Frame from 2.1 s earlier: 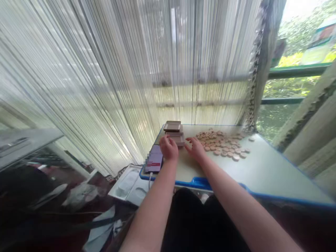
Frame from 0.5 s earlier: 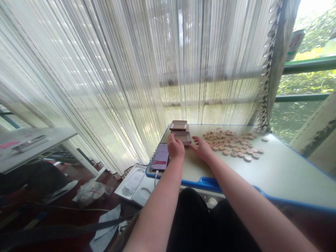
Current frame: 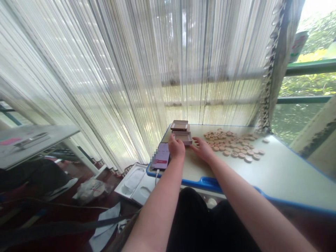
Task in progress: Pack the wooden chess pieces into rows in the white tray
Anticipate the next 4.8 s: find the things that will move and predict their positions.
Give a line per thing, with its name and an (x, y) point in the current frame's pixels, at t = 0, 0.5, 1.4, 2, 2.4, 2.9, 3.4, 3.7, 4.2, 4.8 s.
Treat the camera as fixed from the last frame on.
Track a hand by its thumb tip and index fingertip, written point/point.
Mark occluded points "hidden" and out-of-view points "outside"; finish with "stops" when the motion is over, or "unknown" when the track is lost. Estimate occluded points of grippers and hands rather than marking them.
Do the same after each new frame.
white square tray: (183, 139) (183, 139) (201, 137) (232, 163) (230, 159) stops
left hand: (176, 140)/(175, 133) (175, 139)/(175, 135) (191, 138)/(188, 130) (215, 158)/(220, 150) (218, 134)/(218, 133) (220, 151)/(216, 152) (224, 146)/(215, 147) (221, 145)/(219, 147) (217, 143)/(220, 143) (217, 147)/(217, 149)

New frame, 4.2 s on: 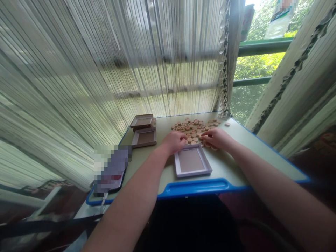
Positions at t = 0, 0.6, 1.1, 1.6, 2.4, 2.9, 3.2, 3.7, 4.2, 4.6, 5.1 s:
left hand: (184, 139)/(188, 139) (184, 145)/(184, 146) (185, 146)/(186, 148) (186, 144)/(188, 142) (193, 146)/(189, 148) (189, 145)/(188, 148) (188, 141)/(188, 144) (192, 141)/(192, 142) (193, 141)/(192, 142) (194, 141)/(193, 142) (198, 143)/(197, 145)
right hand: (202, 137)/(202, 139) (202, 138)/(201, 138) (200, 137)/(200, 137) (199, 139)/(200, 138) (198, 139)/(200, 138) (202, 135)/(202, 138) (209, 133)/(208, 134) (204, 135)/(207, 138) (205, 135)/(205, 134) (209, 135)/(205, 134) (212, 136)/(209, 135)

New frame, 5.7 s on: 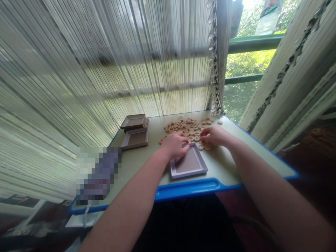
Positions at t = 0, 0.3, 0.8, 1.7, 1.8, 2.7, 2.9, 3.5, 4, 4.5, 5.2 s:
left hand: (190, 146)/(189, 145) (186, 146)/(189, 147) (188, 145)/(191, 145) (184, 138)/(186, 138) (184, 136)/(186, 136) (198, 135)/(198, 137) (200, 136)/(200, 137) (192, 140)/(190, 141) (180, 139)/(182, 138) (186, 140)/(185, 138) (184, 135)/(182, 139)
right hand: (202, 138)/(200, 137) (204, 136)/(200, 134) (205, 139)/(200, 136) (213, 139)/(211, 135) (213, 135)/(211, 132) (209, 136)/(208, 134) (211, 135)/(208, 134) (212, 137)/(211, 134) (199, 135)/(194, 136) (192, 135)/(195, 142) (190, 138)/(194, 141)

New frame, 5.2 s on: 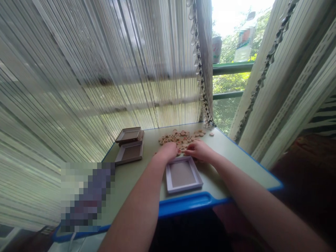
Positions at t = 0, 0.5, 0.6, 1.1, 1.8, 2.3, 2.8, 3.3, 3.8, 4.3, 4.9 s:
left hand: (178, 148)/(177, 152) (182, 150)/(179, 153) (182, 150)/(179, 154) (180, 150)/(179, 152) (177, 150)/(179, 150) (177, 151)/(180, 150) (177, 151)/(180, 150) (176, 147)/(181, 145) (179, 147)/(180, 149) stops
right hand: (185, 151)/(188, 154) (186, 151)/(190, 152) (186, 151)/(189, 151) (186, 154)/(189, 153) (186, 153)/(189, 152) (186, 153)/(188, 151) (189, 152)/(188, 150) (187, 152)/(186, 153) (187, 147)/(187, 149) stops

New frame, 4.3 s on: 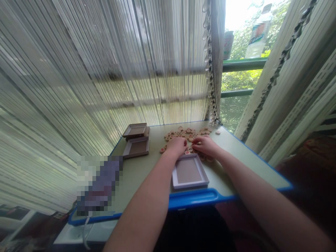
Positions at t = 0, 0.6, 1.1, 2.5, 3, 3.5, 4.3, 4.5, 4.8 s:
left hand: (187, 147)/(186, 146) (188, 147)/(186, 147) (189, 145)/(186, 147) (186, 143)/(184, 145) (179, 143)/(179, 141) (179, 154)/(177, 149) (185, 143)/(184, 144) stops

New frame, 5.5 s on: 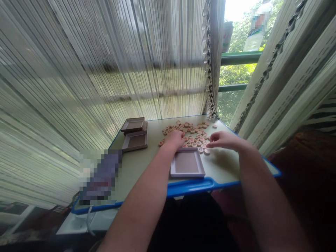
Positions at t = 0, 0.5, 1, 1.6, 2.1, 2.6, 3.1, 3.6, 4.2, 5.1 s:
left hand: (184, 140)/(183, 140) (186, 139)/(185, 139) (182, 141)/(182, 140) (187, 141)/(182, 141) (186, 142)/(183, 141) (184, 138)/(181, 140) (184, 142)/(180, 142) (180, 150)/(180, 147) (180, 150)/(179, 147) (177, 140)/(176, 139)
right hand: (206, 147)/(211, 147) (203, 148)/(207, 147) (200, 144)/(198, 140) (199, 143)/(201, 144) (198, 141)/(201, 141) (197, 144)/(198, 143) stops

